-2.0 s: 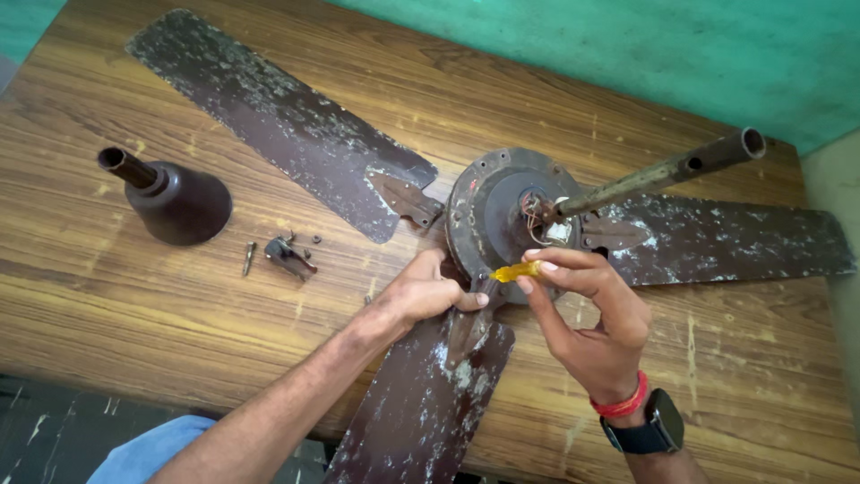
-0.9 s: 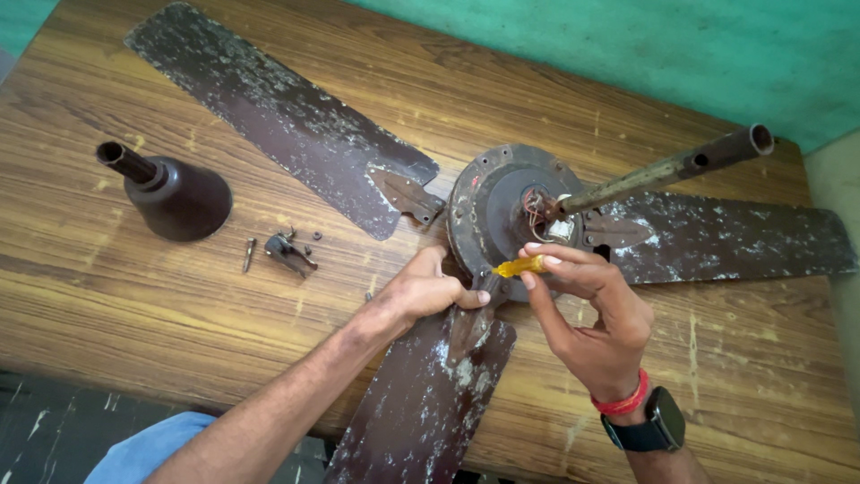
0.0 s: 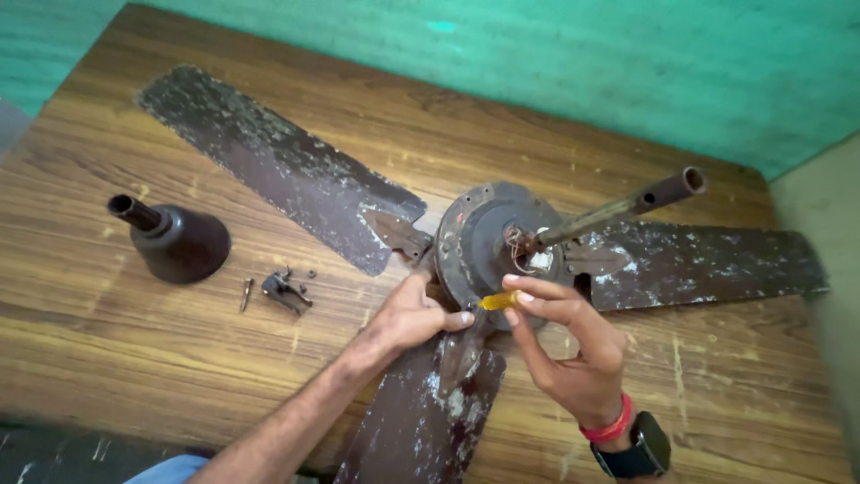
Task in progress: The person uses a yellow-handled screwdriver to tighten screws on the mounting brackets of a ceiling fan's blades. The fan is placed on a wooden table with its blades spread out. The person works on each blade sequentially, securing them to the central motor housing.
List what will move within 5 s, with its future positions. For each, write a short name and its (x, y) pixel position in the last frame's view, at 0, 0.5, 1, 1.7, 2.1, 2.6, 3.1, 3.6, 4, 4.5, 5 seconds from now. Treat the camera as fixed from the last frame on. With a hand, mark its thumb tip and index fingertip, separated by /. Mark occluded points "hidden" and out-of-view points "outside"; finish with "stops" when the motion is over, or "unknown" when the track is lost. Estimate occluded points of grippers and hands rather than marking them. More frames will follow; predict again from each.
left hand: (470, 316)/(460, 277) (466, 323)/(453, 239) (466, 318)/(468, 292) stops

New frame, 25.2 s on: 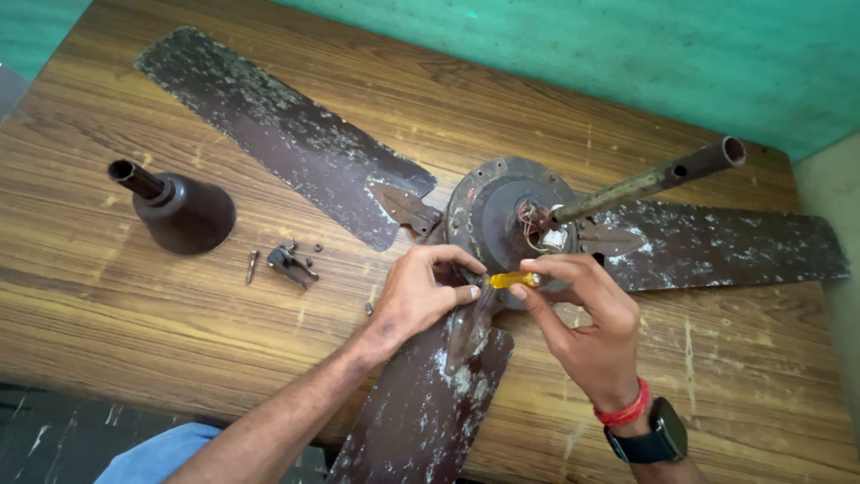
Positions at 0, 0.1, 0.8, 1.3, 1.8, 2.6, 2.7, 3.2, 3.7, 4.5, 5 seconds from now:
yellow-handled screwdriver: (508, 280) (508, 281) (510, 284) (508, 284) (511, 286) (514, 287) (515, 287) (529, 284) (574, 319) (567, 374) (576, 369)
left hand: (475, 295)/(481, 270) (475, 295)/(481, 270) (474, 300)/(480, 271) (474, 298)/(481, 272) (472, 297)/(481, 271) (474, 296)/(480, 270) (474, 297)/(482, 270) (471, 295)/(476, 269) (471, 286)/(460, 268) (448, 343)/(437, 332) (429, 368)/(424, 356)
right hand: (521, 287)/(527, 260) (518, 293)/(522, 258) (508, 296)/(511, 273) (504, 298)/(507, 257) (506, 293)/(510, 274) (511, 287)/(517, 271) (512, 286)/(518, 273) (531, 286)/(536, 271) (596, 302)/(579, 305) (590, 365)/(568, 361) (603, 357)/(580, 358)

